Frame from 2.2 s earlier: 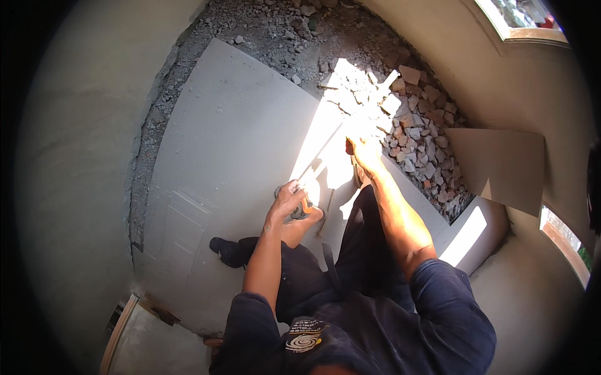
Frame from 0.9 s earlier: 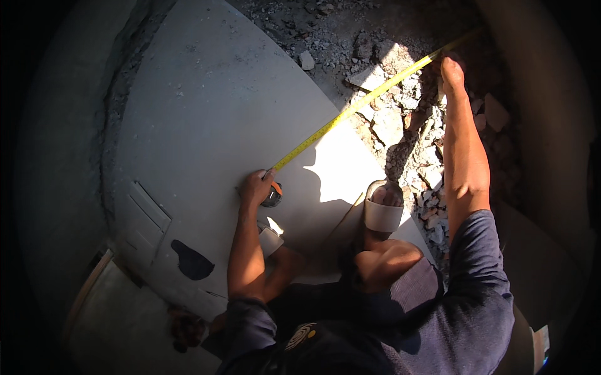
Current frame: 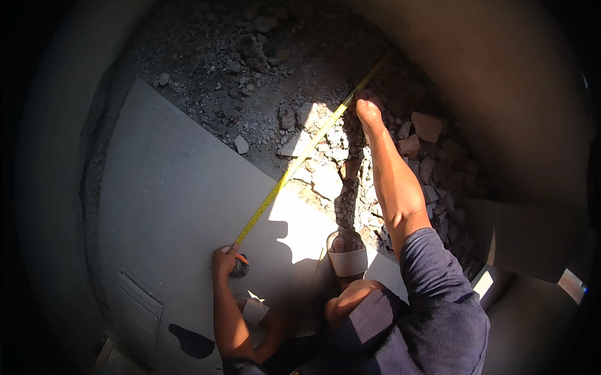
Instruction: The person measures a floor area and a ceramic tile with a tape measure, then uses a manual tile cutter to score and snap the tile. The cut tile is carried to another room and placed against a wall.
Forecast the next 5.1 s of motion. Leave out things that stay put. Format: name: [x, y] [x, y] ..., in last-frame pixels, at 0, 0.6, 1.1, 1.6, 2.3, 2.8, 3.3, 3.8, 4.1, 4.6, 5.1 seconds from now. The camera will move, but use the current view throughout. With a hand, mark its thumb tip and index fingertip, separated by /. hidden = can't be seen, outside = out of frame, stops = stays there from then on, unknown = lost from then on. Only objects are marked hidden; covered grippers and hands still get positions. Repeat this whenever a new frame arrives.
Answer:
right hand: [355, 97]/[354, 100] [357, 97]/[352, 100] [366, 93]/[361, 98] [365, 93]/[363, 98] [356, 99]/[353, 99] [355, 99]/[351, 100] [353, 95]/[351, 97] [362, 95]/[360, 95] [365, 95]/[361, 94] [358, 101]/[354, 97] [357, 99]/[354, 98]

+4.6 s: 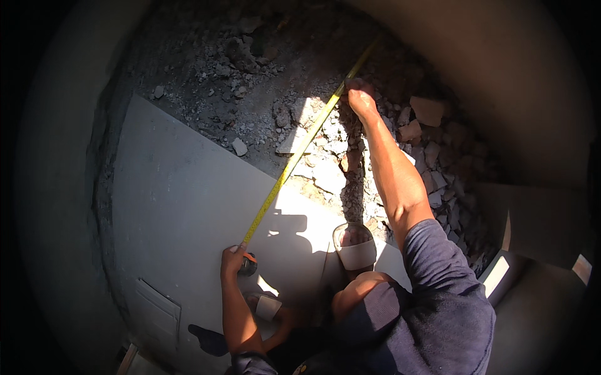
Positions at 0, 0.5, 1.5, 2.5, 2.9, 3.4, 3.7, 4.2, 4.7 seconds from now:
orange and black tape measure with yellow blade: [247, 264] [247, 264] [250, 263] [249, 264] [249, 264] [249, 282] [253, 330] outside [367, 351]
left hand: [244, 244]/[245, 254] [244, 243]/[244, 253] [246, 241]/[246, 255] [245, 242]/[246, 254] [244, 242]/[245, 254] [248, 262]/[250, 260] [248, 298]/[253, 293] outside [369, 334]/[369, 333]
right hand: [349, 91]/[345, 88] [348, 89]/[346, 88] [355, 84]/[352, 86] [351, 86]/[349, 89] [348, 85]/[344, 88] [357, 101]/[354, 110] [384, 163]/[374, 171] [389, 351]/[378, 349] [466, 211]/[460, 219]

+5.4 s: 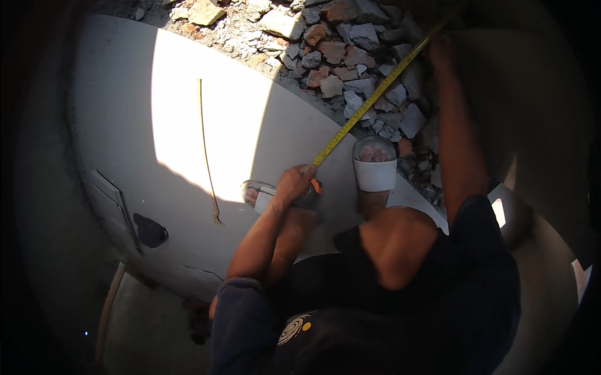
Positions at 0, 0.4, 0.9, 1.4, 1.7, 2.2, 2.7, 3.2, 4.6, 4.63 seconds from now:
orange and black tape measure with yellow blade: [309, 192] [312, 193] [312, 191] [312, 191] [312, 192] [311, 191] [312, 191] [313, 191] outside outside
left hand: [314, 166]/[310, 177] [318, 168]/[313, 179] [318, 168]/[313, 180] [317, 167]/[312, 179] [315, 169]/[310, 180] [315, 169]/[310, 179] [317, 169]/[314, 179] [318, 168]/[313, 180] outside outside

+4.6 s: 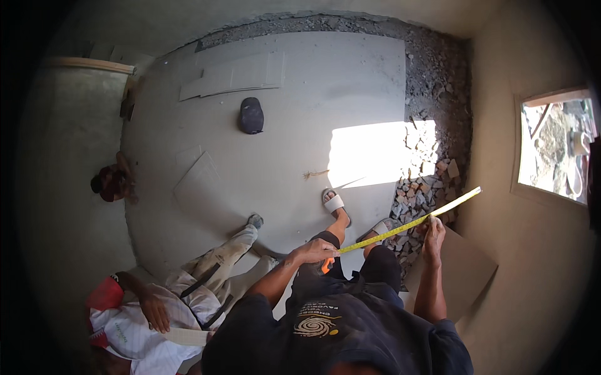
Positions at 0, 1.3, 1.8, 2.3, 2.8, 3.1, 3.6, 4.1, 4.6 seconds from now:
orange and black tape measure with yellow blade: [325, 264] [189, 185] [137, 154] [128, 148] [102, 106] [103, 85] [110, 59] [119, 31] [126, 22]
left hand: [338, 254]/[336, 257] [181, 182]/[186, 180] [134, 151]/[137, 151] [126, 148]/[128, 148] [102, 104]/[104, 104] [103, 83]/[105, 83] [111, 56]/[112, 56] [120, 28]/[121, 29] [128, 19]/[128, 21]
right hand: [432, 216]/[427, 223] [201, 57]/[209, 56] [229, 59]/[232, 61] [133, 61]/[135, 60] [160, 63]/[163, 63] [119, 51]/[122, 50] [143, 34]/[147, 33] [149, 22]/[149, 23] [145, 4]/[146, 5]

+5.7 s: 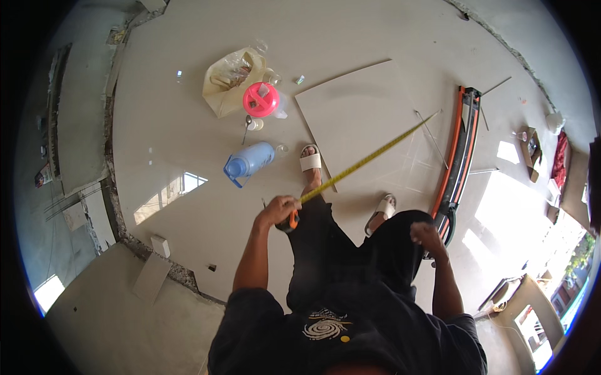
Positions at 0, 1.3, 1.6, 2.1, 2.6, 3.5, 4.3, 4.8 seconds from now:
orange and black tape measure with yellow blade: [289, 220] [288, 112] [282, 110] [284, 109] stops
left hand: [299, 203]/[299, 209] [289, 102]/[287, 103] [285, 102]/[283, 104] [292, 100]/[289, 104] stops
right hand: [413, 229]/[411, 231] [365, 79]/[364, 81] [364, 75]/[363, 77] [380, 62]/[380, 64] [382, 62]/[382, 64] [392, 61]/[394, 64] stops

